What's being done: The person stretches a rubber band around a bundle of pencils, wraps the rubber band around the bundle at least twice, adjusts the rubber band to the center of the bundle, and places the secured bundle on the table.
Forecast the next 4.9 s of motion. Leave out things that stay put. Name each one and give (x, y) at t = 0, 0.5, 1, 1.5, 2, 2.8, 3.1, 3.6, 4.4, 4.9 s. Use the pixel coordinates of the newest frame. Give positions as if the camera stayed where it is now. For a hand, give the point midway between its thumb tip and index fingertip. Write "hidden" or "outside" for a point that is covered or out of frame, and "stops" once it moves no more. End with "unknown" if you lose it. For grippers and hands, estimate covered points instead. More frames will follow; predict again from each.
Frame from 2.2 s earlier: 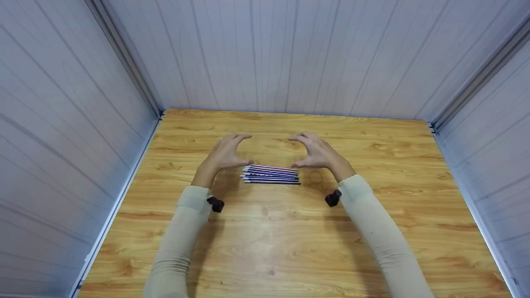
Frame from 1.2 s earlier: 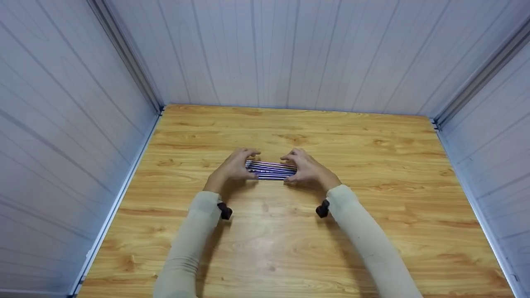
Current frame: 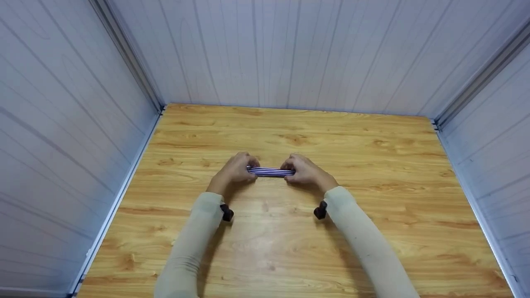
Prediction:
bundle of striped pencils: (270, 172) (270, 172) (271, 172) (270, 171) (271, 172) (273, 164) (273, 161) (273, 162) (269, 159) (273, 153)
left hand: (255, 171) (256, 172) (254, 171) (254, 172) (254, 173) (257, 166) (259, 163) (259, 165) (257, 160) (258, 157)
right hand: (280, 173) (281, 173) (282, 173) (283, 174) (283, 174) (285, 166) (286, 164) (284, 163) (290, 147) (301, 144)

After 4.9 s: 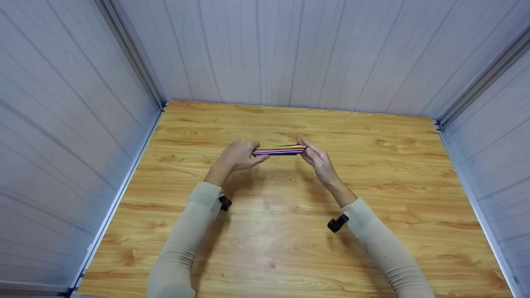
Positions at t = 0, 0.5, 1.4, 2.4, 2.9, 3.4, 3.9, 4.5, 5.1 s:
right hand: (302, 142) (299, 143) (305, 143) (301, 149) (311, 144) (312, 157) (313, 174) (315, 176) (315, 171)

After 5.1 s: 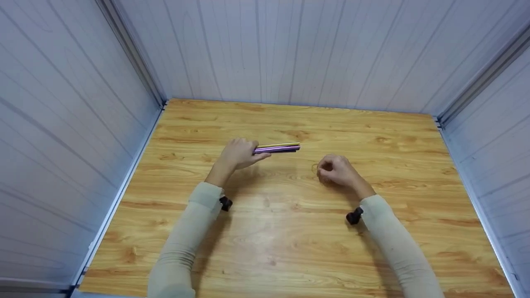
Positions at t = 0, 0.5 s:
thin yellow rubber band: (317, 170) (319, 159)
right hand: (316, 169) (317, 155)

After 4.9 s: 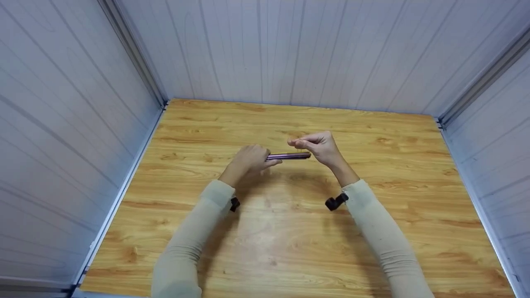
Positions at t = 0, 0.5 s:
bundle of striped pencils: (280, 156) (275, 146)

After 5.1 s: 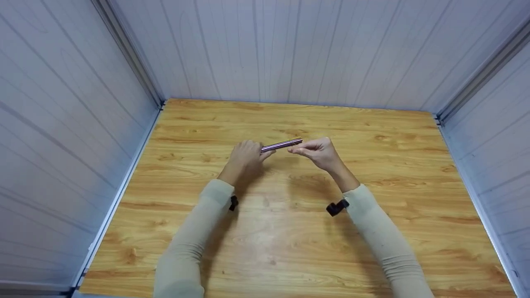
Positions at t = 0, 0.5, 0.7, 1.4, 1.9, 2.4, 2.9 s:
bundle of striped pencils: (274, 147) (272, 138) (273, 137) (270, 129) (272, 133) (275, 134) (280, 141)
thin yellow rubber band: (296, 147) (294, 142) (294, 141) (301, 132) (304, 130) (308, 131) (306, 140)
left hand: (264, 153) (264, 148) (265, 147) (264, 141) (264, 142) (262, 141) (265, 144)
right hand: (290, 149) (286, 151) (285, 151) (302, 132) (310, 128) (309, 128) (301, 136)

